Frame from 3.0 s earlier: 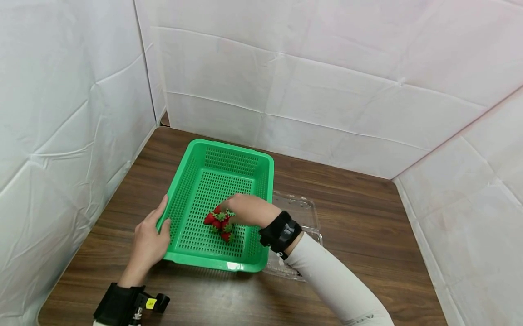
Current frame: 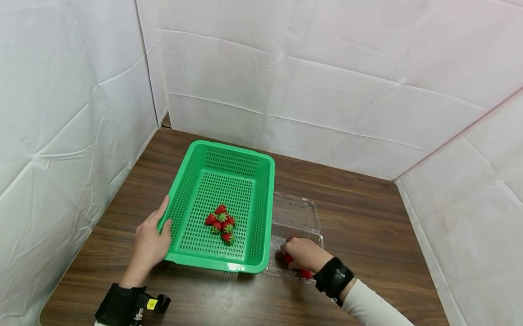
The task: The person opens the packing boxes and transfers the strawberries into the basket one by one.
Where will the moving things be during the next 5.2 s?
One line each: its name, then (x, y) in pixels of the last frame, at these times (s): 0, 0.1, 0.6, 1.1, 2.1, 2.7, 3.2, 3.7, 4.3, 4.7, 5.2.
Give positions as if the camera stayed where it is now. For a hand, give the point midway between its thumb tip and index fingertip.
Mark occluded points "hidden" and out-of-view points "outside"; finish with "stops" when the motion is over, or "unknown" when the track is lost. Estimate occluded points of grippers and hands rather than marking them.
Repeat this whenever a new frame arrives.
red strawberry: (288, 258) (289, 258) (285, 255) (287, 243) (269, 218) (256, 213) (244, 211) (234, 213) (223, 214) (219, 221) (218, 228)
right hand: (289, 259) (289, 259) (285, 257) (285, 245) (269, 218) (256, 214) (247, 213) (235, 214) (225, 216) (226, 221) (226, 221)

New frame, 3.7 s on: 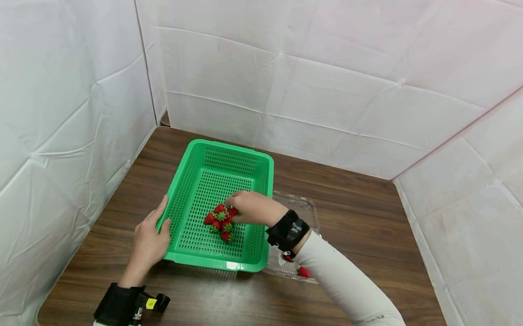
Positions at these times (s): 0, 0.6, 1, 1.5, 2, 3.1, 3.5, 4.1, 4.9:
red strawberry: (233, 212) (222, 213) (218, 220) (217, 227) (222, 253) stops
right hand: (234, 213) (224, 215) (225, 220) (225, 221) (225, 218) (273, 216) (284, 230) (288, 250) (286, 254)

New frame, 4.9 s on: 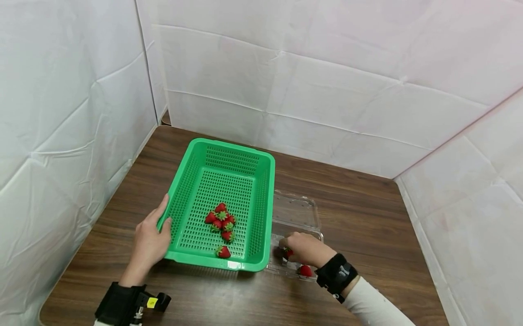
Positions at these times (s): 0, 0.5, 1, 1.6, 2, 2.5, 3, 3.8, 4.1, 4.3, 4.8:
red strawberry: (288, 253) (290, 254) (289, 253) (286, 250) (284, 231) (264, 213) (240, 208) (219, 210) (216, 215) (214, 222) (210, 240)
right hand: (288, 253) (289, 251) (287, 251) (288, 249) (286, 233) (264, 214) (242, 210) (224, 215) (223, 217) stops

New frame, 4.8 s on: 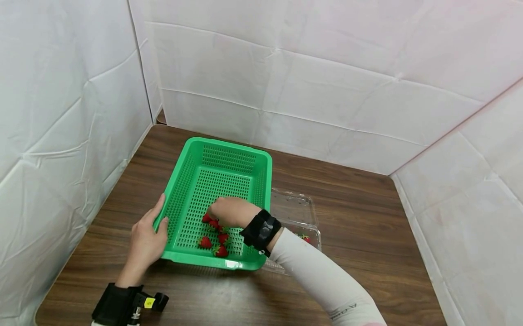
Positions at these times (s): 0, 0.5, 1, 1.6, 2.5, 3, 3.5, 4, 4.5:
right hand: (222, 220) (222, 215) (236, 212) (268, 213) (296, 234) (296, 240) (293, 239) (289, 239) (286, 240)

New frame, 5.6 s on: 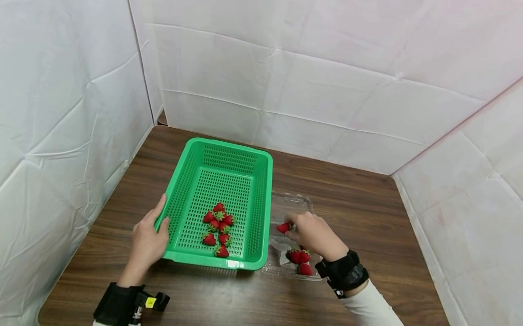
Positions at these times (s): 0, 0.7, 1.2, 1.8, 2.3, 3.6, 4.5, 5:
red strawberry: (284, 227) (265, 211) (247, 207) (229, 211) (221, 220) (217, 240) stops
right hand: (287, 229) (268, 211) (251, 209) (234, 211) (227, 217) (226, 229) (239, 213) (275, 215)

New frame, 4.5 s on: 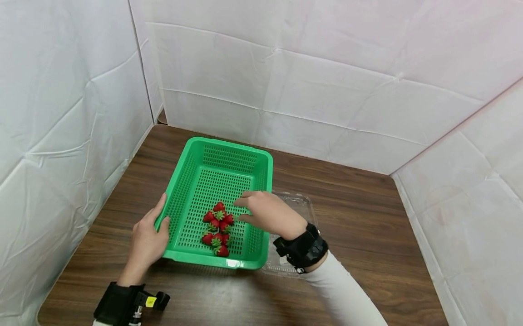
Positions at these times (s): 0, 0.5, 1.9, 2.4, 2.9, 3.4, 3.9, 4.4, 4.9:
red strawberry: (294, 256) (294, 256) (292, 253) (292, 255) (290, 253) (285, 242) (274, 227) (261, 221) (243, 221)
right hand: (239, 213) (275, 215) (293, 250) (293, 248) (291, 247) (283, 239) (274, 225) (261, 223) (246, 222)

